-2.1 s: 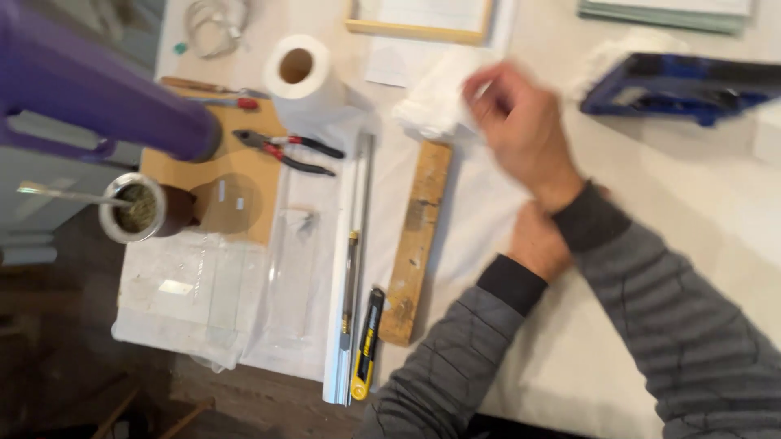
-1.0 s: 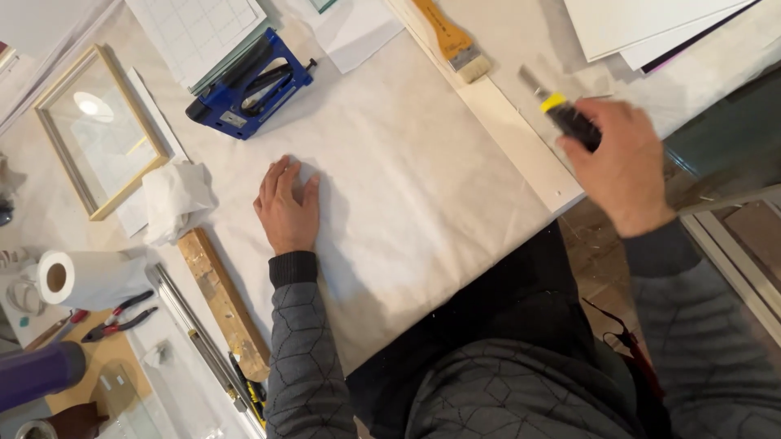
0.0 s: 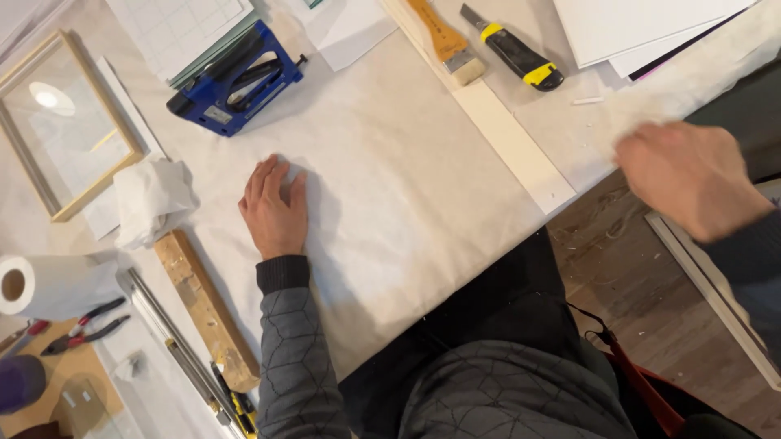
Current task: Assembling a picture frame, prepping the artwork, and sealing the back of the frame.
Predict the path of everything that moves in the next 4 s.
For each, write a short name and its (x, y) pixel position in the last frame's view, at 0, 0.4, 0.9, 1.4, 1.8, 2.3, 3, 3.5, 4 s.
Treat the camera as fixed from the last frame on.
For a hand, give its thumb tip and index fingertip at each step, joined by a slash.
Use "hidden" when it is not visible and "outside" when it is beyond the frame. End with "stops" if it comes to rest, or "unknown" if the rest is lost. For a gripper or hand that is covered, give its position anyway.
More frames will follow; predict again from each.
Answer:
loosely folded white paper towel: (153, 198) (153, 198) (153, 198) (153, 198) (153, 198) (153, 198) (153, 198) (158, 193) (186, 165)
left hand: (301, 176)/(288, 166) (302, 175)/(289, 165) (296, 174)/(287, 166) (296, 173)/(291, 168) (295, 173)/(293, 169) (291, 177)/(286, 176) (283, 183)/(275, 179) (178, 217)/(161, 219) (185, 188)/(127, 185)
right hand: (625, 168)/(635, 158) (637, 175)/(620, 161) (497, 170)/(507, 118) (539, 141)/(543, 124) (552, 132)/(552, 116) (423, 120)/(425, 110) (307, 180)/(305, 172) (299, 179)/(307, 173) (301, 172)/(311, 173)

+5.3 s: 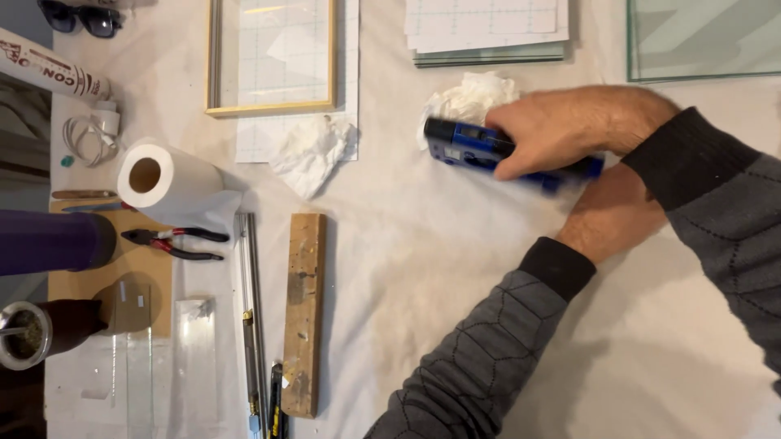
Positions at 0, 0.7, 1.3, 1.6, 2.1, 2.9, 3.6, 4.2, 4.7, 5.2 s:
blue staple gun: (506, 154) (364, 174) (404, 177) (392, 172) stops
loosely folded white paper towel: hidden hidden (702, 190) (678, 174) (642, 150) (651, 147) (659, 94) (670, 87) (684, 90) (622, 75)
crumpled white paper towel wad: (473, 98) (473, 98) (473, 98) (473, 98) (473, 98) outside outside hidden hidden outside
left hand: (674, 195)/(660, 189) (625, 171)/(623, 154) (661, 178)/(667, 149) (651, 189)/(659, 168) (645, 160)/(618, 126) (657, 172)/(641, 139) (659, 106)/(663, 72) (668, 108)/(658, 78) (673, 116)/(663, 94) (604, 93)/(594, 74)
right hand: (501, 172)/(507, 146) (384, 218)/(379, 185) (415, 229)/(387, 175) (493, 118)/(499, 90) (692, 82)/(701, 61) outside outside unknown

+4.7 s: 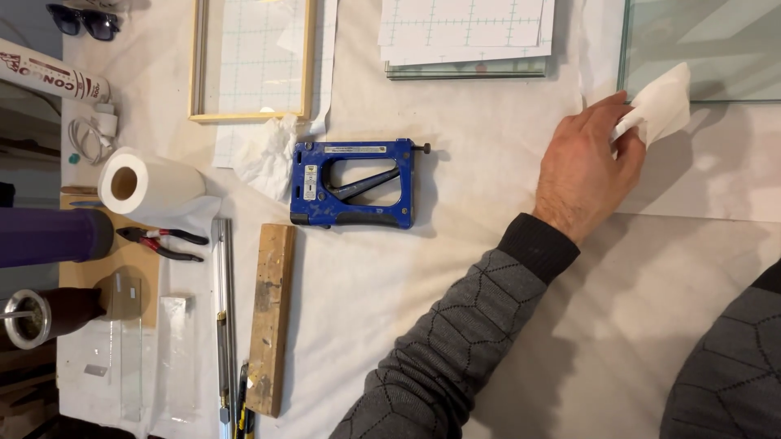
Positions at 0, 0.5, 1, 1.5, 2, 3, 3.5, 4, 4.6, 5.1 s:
loosely folded white paper towel: (657, 105) (602, 87) (584, 87) (679, 255) outside outside outside outside outside outside
left hand: (633, 137)/(627, 111) (566, 109)/(556, 88) (560, 93)/(560, 86) (649, 214)/(652, 225) outside outside outside outside outside outside/(361, 434)

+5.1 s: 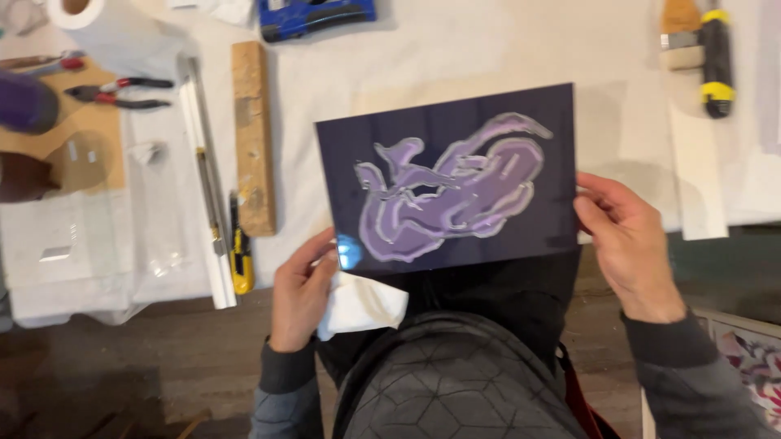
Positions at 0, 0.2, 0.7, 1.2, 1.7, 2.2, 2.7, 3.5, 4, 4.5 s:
large black and yellow utility knife: (716, 57) (716, 57) (719, 58) (751, 62) (771, 70) stops
loosely folded white paper towel: (362, 305) (353, 283) (345, 287) (347, 287) (343, 285) (342, 280) (340, 277) outside hidden hidden
purple artwork print with white back: (449, 180) (465, 178) stops
flat brush with wooden handle: (681, 22) (681, 22) (681, 22) (681, 22) (676, 13) outside (693, 43) (701, 91) (675, 85) (684, 98)
left hand: (337, 257)/(338, 234) (322, 248)/(323, 228) (313, 241)/(315, 227) (313, 239)/(317, 226) (311, 238)/(313, 224) (309, 235)/(313, 222) (297, 236)/(307, 223) outside (375, 65)/(371, 51) (317, 213)/(311, 200)
right hand: (577, 207)/(575, 179) (594, 188)/(594, 164) (701, 97)/(739, 63) (707, 104)/(738, 82) (661, 44)/(699, 12) (673, 16)/outside (676, 75)/(691, 57) (631, 133)/(678, 101) (637, 130)/(685, 97) (671, 130)/(694, 124)

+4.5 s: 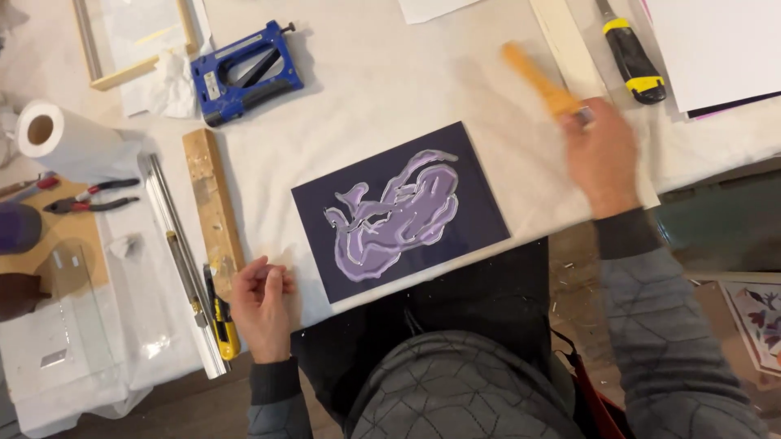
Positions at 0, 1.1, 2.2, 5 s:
purple artwork print with white back: (400, 212) (400, 212) (382, 222) (332, 202)
flat brush with wooden handle: (555, 95) hidden (715, 35) hidden
left hand: (274, 273)/(267, 262) (285, 270)/(284, 261) (292, 278)/(299, 258) (243, 289)/(240, 272)
right hand: (565, 120)/(583, 110) (521, 176)/(521, 161) (505, 196)/(496, 180) outside

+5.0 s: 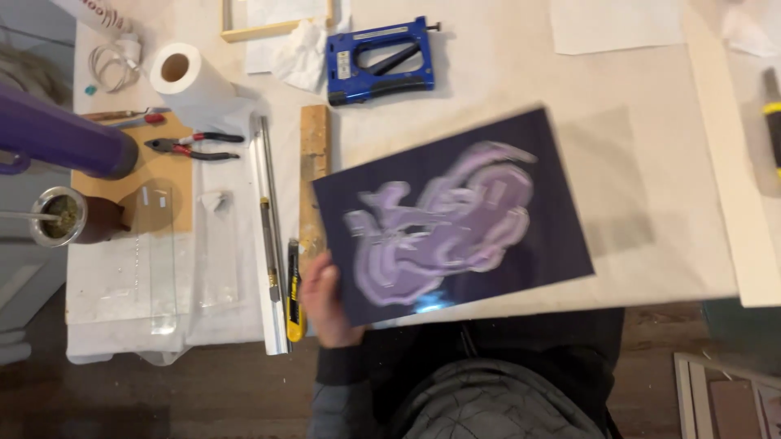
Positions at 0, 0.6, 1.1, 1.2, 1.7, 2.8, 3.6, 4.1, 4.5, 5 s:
purple artwork print with white back: (451, 219) (252, 264) (289, 250) (298, 244) (449, 243) (476, 235) stops
white paper sheet: hidden (506, 227) (502, 245) (504, 245) hidden hidden (573, 234) hidden hidden hidden
long cream cardboard strip: (732, 165) (732, 165) (732, 165) (732, 165) (732, 165) (732, 165) (732, 165) (732, 165) (732, 165) (733, 202)
left hand: (327, 273)/(326, 255) (188, 433)/(186, 376) (199, 402)/(204, 347) (203, 391)/(208, 338) (319, 297)/(329, 273) (376, 253)/(374, 236) (390, 260)/(392, 243) (391, 261)/(390, 245) (395, 262)/(390, 247) (430, 273)/(425, 252)
right hand: (661, 56)/(647, 53) (591, 287)/(575, 280) (589, 301)/(575, 296) (588, 301)/(572, 297) (610, 284)/(590, 241) (589, 247)/(592, 223) (493, 388)/(488, 355) (544, 312)/(548, 288) (576, 294)/(586, 267) (711, 294)/(740, 279)

